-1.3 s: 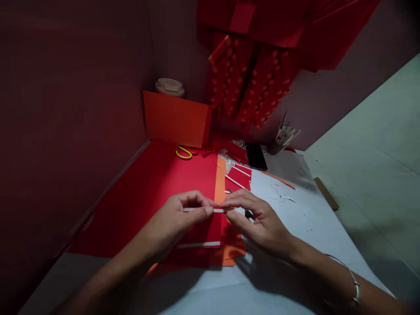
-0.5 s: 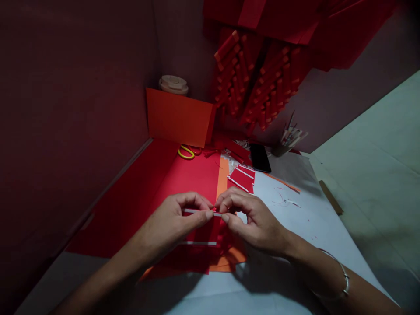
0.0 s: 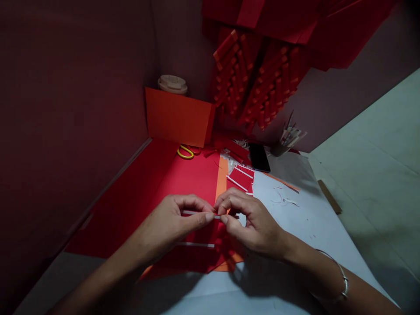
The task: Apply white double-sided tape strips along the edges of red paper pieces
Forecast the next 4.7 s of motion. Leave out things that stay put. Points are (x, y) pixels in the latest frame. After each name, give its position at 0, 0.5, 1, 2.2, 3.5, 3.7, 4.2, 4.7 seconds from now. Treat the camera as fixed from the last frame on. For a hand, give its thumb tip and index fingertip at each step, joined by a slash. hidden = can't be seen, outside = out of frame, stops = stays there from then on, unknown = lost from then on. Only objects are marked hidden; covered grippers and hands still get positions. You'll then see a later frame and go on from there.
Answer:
black-handled scissors: (249, 216) (249, 216) (243, 206) (225, 230) stops
thin roll of double-sided tape: (220, 217) (220, 212) (213, 184) (211, 181) (215, 185) stops
small red paper piece with two taped edges: (198, 232) (195, 225) (187, 206) (189, 208) (192, 212) stops
left hand: (215, 214)/(213, 218) (208, 204)/(207, 209) (195, 184)/(193, 187) (192, 185)/(193, 188) (196, 188)/(198, 190) (196, 187)/(198, 190) (200, 191)/(200, 194) (200, 191)/(201, 192)
right hand: (227, 219)/(222, 223) (225, 207)/(218, 188) (259, 222)/(247, 214) (223, 245)/(214, 224) (217, 239)/(207, 220) (218, 238)/(208, 221) (220, 238)/(208, 218) (224, 236)/(211, 216)

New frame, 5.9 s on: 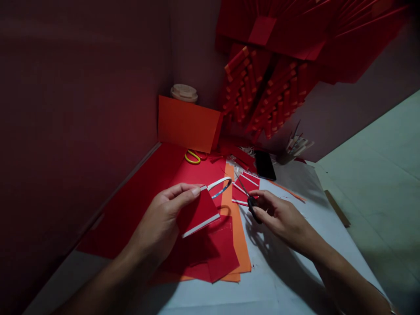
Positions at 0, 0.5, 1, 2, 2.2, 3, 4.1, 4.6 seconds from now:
black-handled scissors: (251, 202) (247, 219) stops
thin roll of double-sided tape: (220, 187) (230, 203) (238, 200) (270, 209) (276, 187) (234, 204) (226, 205) (224, 206)
small red paper piece with two taped edges: (198, 212) (206, 223) (211, 211) (255, 192) (251, 193) stops
small red paper piece: hidden hidden hidden hidden hidden (222, 224) (219, 232) (217, 232)
left hand: (202, 190)/(202, 192) (214, 203)/(213, 203) (212, 194)/(210, 197) (220, 244)/(212, 234) (218, 246)/(211, 238) (220, 220)/(221, 219) (219, 210)/(221, 212) (221, 213)/(219, 216)
right hand: (253, 209)/(247, 197) (254, 209)/(249, 194) (246, 198)/(239, 196) (265, 186)/(265, 189) (276, 178)/(273, 180) (244, 199)/(236, 187) (230, 221)/(224, 209) (229, 223)/(223, 212)

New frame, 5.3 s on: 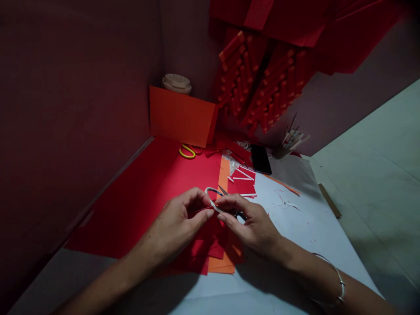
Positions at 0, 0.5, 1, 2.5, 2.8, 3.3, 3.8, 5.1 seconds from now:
thin roll of double-sided tape: (217, 199) (217, 198) (218, 208) (228, 196) (226, 193) (224, 215) (224, 229) (224, 228)
small red paper piece: (210, 226) (209, 224) (210, 224) (210, 207) (206, 209) (199, 198) (204, 212) (205, 215)
left hand: (214, 210)/(213, 211) (211, 206)/(211, 205) (214, 208)/(208, 213) (211, 195)/(211, 199) (204, 193)/(202, 188) (197, 187)/(199, 182) (211, 198)/(214, 201) (214, 202)/(217, 205)
right hand: (221, 217)/(215, 206) (221, 217)/(215, 207) (219, 215)/(212, 205) (227, 199)/(233, 198) (235, 192)/(234, 197) (229, 211)/(226, 213) (221, 212)/(220, 217) (221, 212)/(220, 219)

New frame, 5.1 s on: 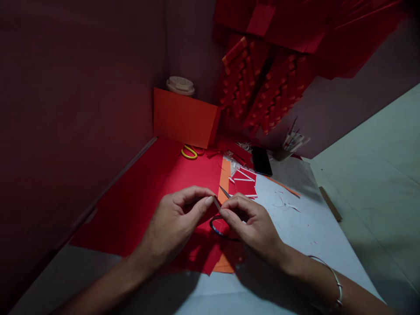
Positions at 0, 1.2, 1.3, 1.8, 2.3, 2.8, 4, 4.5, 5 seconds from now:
thin roll of double-sided tape: (224, 227) (214, 242) (214, 244) (221, 247) (222, 238) (223, 233) (224, 230) (223, 225) (225, 223)
left hand: (215, 200)/(218, 203) (209, 200)/(213, 197) (209, 200)/(212, 196) (205, 196)/(207, 194) (205, 191)/(205, 189) (203, 188)/(203, 188) (202, 187)/(202, 188) (203, 189)/(203, 187) (209, 195)/(206, 197)
right hand: (222, 211)/(221, 217) (218, 228)/(219, 213) (217, 231)/(218, 216) (217, 233)/(214, 225) (219, 223)/(219, 224) (220, 217)/(222, 220) (222, 214)/(225, 221) (224, 212)/(229, 220) (226, 211)/(232, 221)

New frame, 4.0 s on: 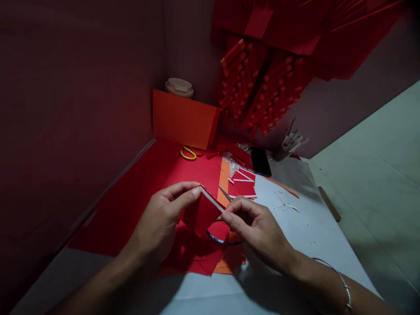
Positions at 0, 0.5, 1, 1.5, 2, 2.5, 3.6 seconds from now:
black-handled scissors: (232, 200) (232, 200) (232, 200) (232, 200) (232, 200) (232, 200) (239, 210)
thin roll of double-sided tape: (224, 231) (223, 227) (225, 224) (227, 226) (228, 228) (229, 233) (212, 186)
small red paper piece: (200, 213) (201, 214) (204, 216) (203, 232) (204, 234) (205, 239) (195, 205)
left hand: (203, 189)/(202, 190) (204, 190)/(203, 188) (210, 196)/(207, 199) (220, 216)/(212, 216) (224, 219)/(217, 217) (223, 217)/(216, 220) (196, 184)/(196, 185)
right hand: (222, 215)/(225, 222) (225, 213)/(230, 221) (227, 212)/(233, 222) (223, 216)/(228, 222) (227, 219)/(227, 222) (228, 219)/(226, 223) (248, 215)/(239, 208)

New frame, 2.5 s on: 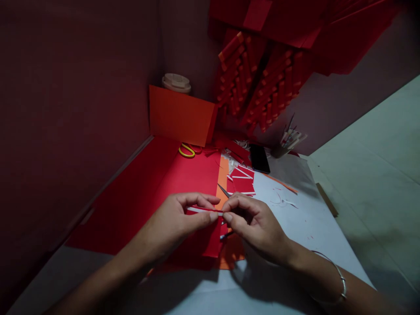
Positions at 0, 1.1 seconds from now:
black-handled scissors: (228, 195) (238, 207)
thin roll of double-sided tape: (227, 229) (210, 183)
small red paper piece: (203, 235) (192, 202)
left hand: (221, 214)/(214, 217) (194, 180)/(193, 182)
right hand: (226, 216)/(224, 219) (246, 212)/(237, 205)

